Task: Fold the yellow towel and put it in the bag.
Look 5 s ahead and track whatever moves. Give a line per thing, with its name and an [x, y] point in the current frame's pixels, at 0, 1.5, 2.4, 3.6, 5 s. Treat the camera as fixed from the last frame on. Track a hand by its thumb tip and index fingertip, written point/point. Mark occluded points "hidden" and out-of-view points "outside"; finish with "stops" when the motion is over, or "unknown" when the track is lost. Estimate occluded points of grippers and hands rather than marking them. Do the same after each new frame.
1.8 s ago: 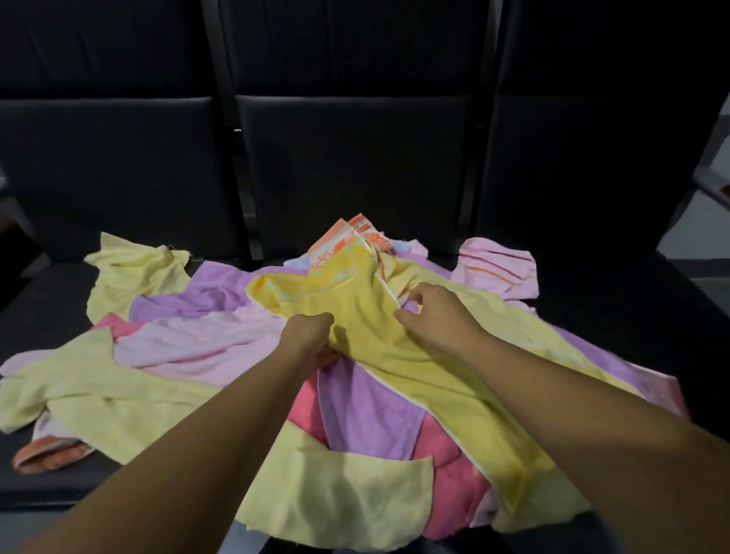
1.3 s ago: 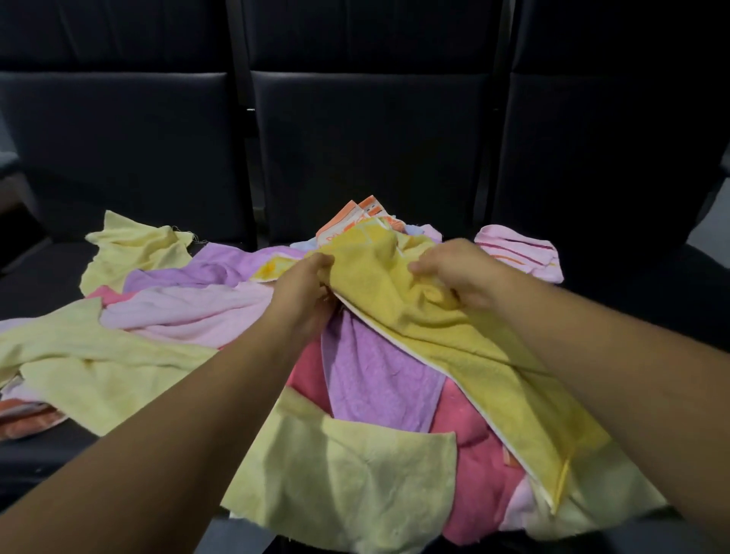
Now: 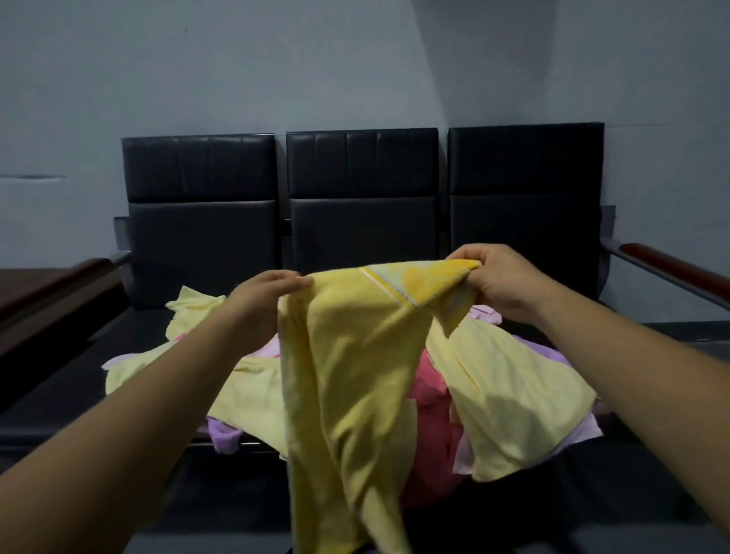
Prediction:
bright yellow towel with white edge: [354, 383] [382, 460] [400, 387] [383, 426] [371, 398]
left hand: [313, 282]/[308, 282] [360, 325]/[339, 326] [283, 238]/[297, 232] [359, 264]/[357, 264] [316, 251]/[314, 248]
right hand: [464, 286]/[441, 277] [414, 368]/[423, 361] [495, 232]/[499, 228] [376, 274]/[376, 272] [428, 250]/[424, 244]

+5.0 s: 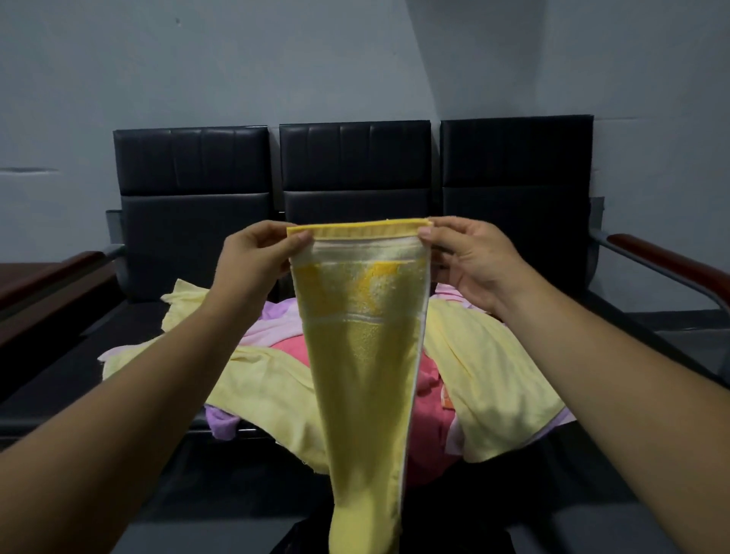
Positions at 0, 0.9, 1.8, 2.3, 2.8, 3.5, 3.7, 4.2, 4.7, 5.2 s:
bright yellow towel with white edge: [363, 371] [341, 406] [349, 403] [369, 408] [372, 428] [378, 414] [379, 406] [379, 393] [398, 416] [384, 404]
left hand: [310, 236]/[308, 234] [331, 278]/[352, 286] [334, 351]/[337, 325] [330, 346]/[336, 328] [326, 340]/[334, 344] [330, 357]/[335, 347] [328, 347]/[331, 345] [329, 331]/[336, 317] [362, 378]/[372, 370] [337, 371]/[344, 366]
right hand: [418, 235]/[415, 230] [409, 302]/[385, 310] [405, 342]/[402, 331] [409, 340]/[404, 332] [413, 354]/[404, 347] [429, 343]/[427, 335] [429, 337]/[427, 333] [385, 373]/[414, 301] [428, 336]/[446, 323] [420, 362]/[420, 341]

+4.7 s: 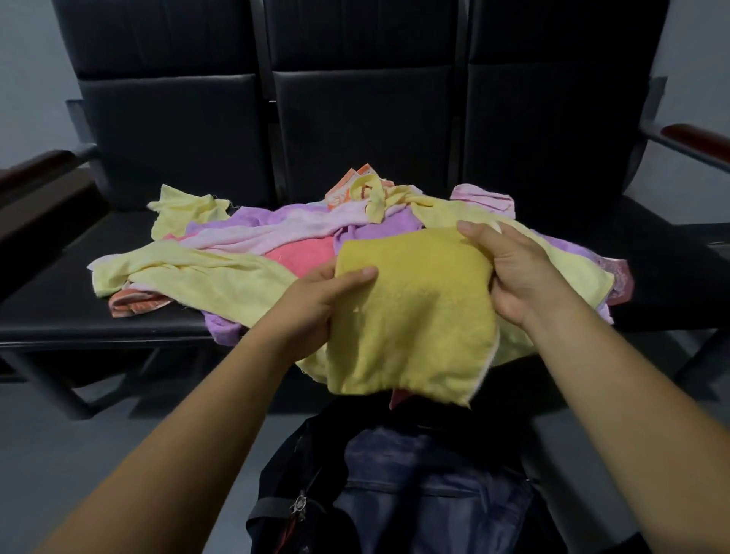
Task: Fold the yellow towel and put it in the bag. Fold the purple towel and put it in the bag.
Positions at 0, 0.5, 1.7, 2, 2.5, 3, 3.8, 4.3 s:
bright yellow towel with white edge: [414, 316] [398, 304] [399, 396] [399, 469] [368, 491] [360, 485] [361, 474] [361, 474]
left hand: [372, 273]/[384, 266] [343, 269]/[351, 263] [352, 369]/[348, 361] [357, 437]/[360, 425] [335, 464]/[327, 460] [319, 478]/[314, 467] [355, 262]/[357, 263] [356, 256]/[349, 257]
right hand: [453, 225]/[473, 217] [441, 258]/[441, 235] [428, 378]/[419, 371] [422, 450]/[419, 450] [385, 482]/[391, 485] [394, 473]/[400, 477] [420, 264]/[427, 268] [404, 248]/[407, 247]

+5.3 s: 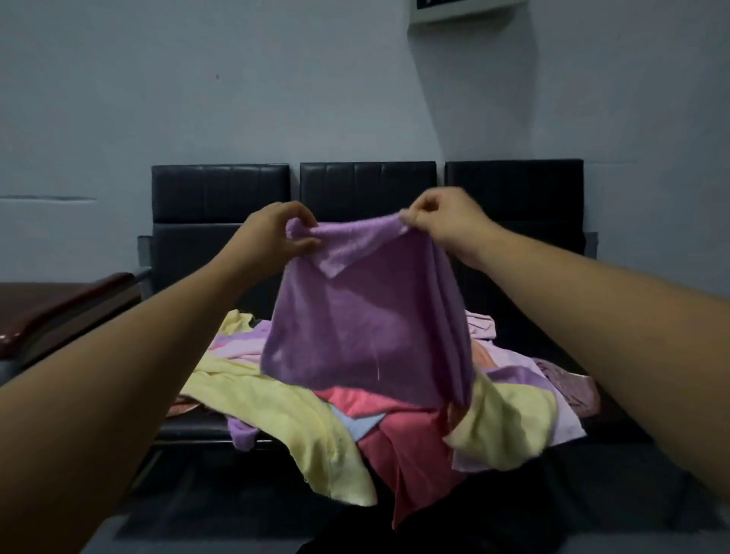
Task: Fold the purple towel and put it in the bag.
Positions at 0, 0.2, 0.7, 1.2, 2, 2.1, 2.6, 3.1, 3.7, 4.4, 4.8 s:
purple towel: [371, 314] [371, 334] [386, 323] [356, 309] [392, 317] [399, 299] [414, 305] [449, 283] [424, 351] [440, 373] [418, 383]
left hand: [322, 243]/[314, 228] [317, 244]/[310, 245] [363, 251]/[367, 253] [300, 222]/[309, 229] [359, 173]/[358, 193] [357, 198]/[351, 218] [342, 166]/[344, 192] [346, 111]/[353, 128] [333, 196]/[334, 197] [413, 216]/[410, 224] [435, 219]/[422, 234]
right hand: [399, 217]/[405, 223] [386, 261]/[392, 262] [391, 193]/[388, 200] [409, 235]/[404, 242] [427, 234]/[431, 232] [459, 175]/[465, 184] [481, 183]/[471, 199] [567, 83]/[564, 74] [562, 165]/[564, 171] [492, 212]/[491, 205] [446, 233]/[438, 236]

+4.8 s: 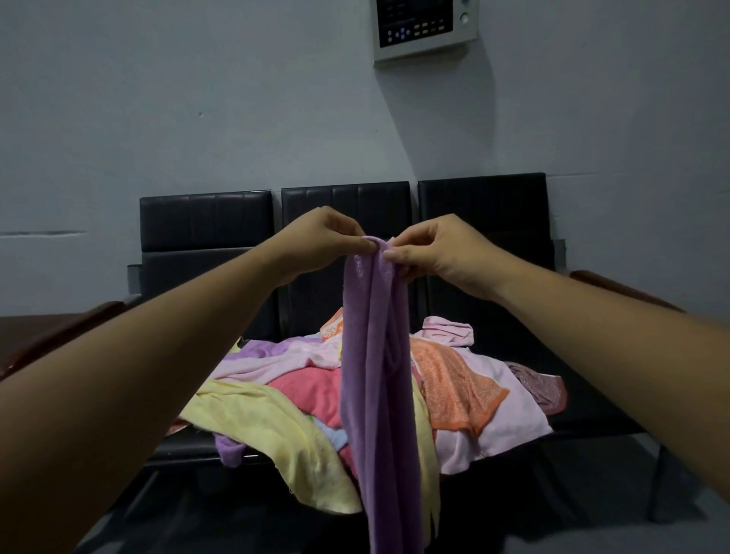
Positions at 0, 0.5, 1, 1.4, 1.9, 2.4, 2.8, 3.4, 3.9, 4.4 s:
purple towel: [380, 388] [392, 385] [390, 384] [377, 394] [396, 403] [381, 402] [410, 389] [369, 425] [384, 411] [382, 420]
left hand: [378, 243]/[369, 256] [341, 273]/[339, 277] [351, 262]/[350, 262] [364, 266]/[370, 270] [373, 303]/[385, 298] [353, 274]/[363, 281] [376, 336]/[382, 338] [362, 332]/[365, 316] [345, 328]/[348, 341] [338, 328]/[342, 333]
right hand: [387, 255]/[383, 257] [434, 245]/[432, 248] [425, 244]/[420, 240] [391, 254]/[389, 248] [424, 277]/[422, 275] [401, 320]/[388, 319] [404, 289]/[404, 287] [398, 355]/[393, 344] [411, 327]/[411, 332] [415, 327]/[412, 331]

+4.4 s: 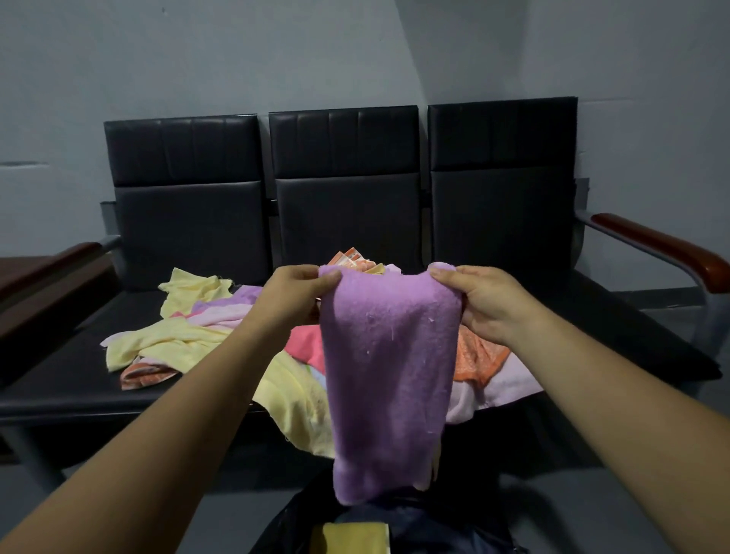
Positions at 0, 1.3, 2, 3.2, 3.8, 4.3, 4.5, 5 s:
purple towel: [388, 377] [405, 370] [386, 389] [381, 394] [382, 395] [383, 396] [380, 383] [400, 396]
left hand: [336, 272]/[342, 277] [339, 292]/[339, 283] [364, 317]/[364, 319] [341, 362]/[343, 358] [341, 360]/[343, 351] [353, 366]/[337, 336] [339, 375]/[341, 355] [346, 353]/[346, 355]
right hand: [430, 271]/[425, 277] [443, 286]/[432, 281] [367, 365]/[388, 296] [411, 345]/[409, 328] [408, 362]/[407, 354] [412, 367]/[410, 339] [418, 374]/[415, 349] [431, 356]/[422, 354]

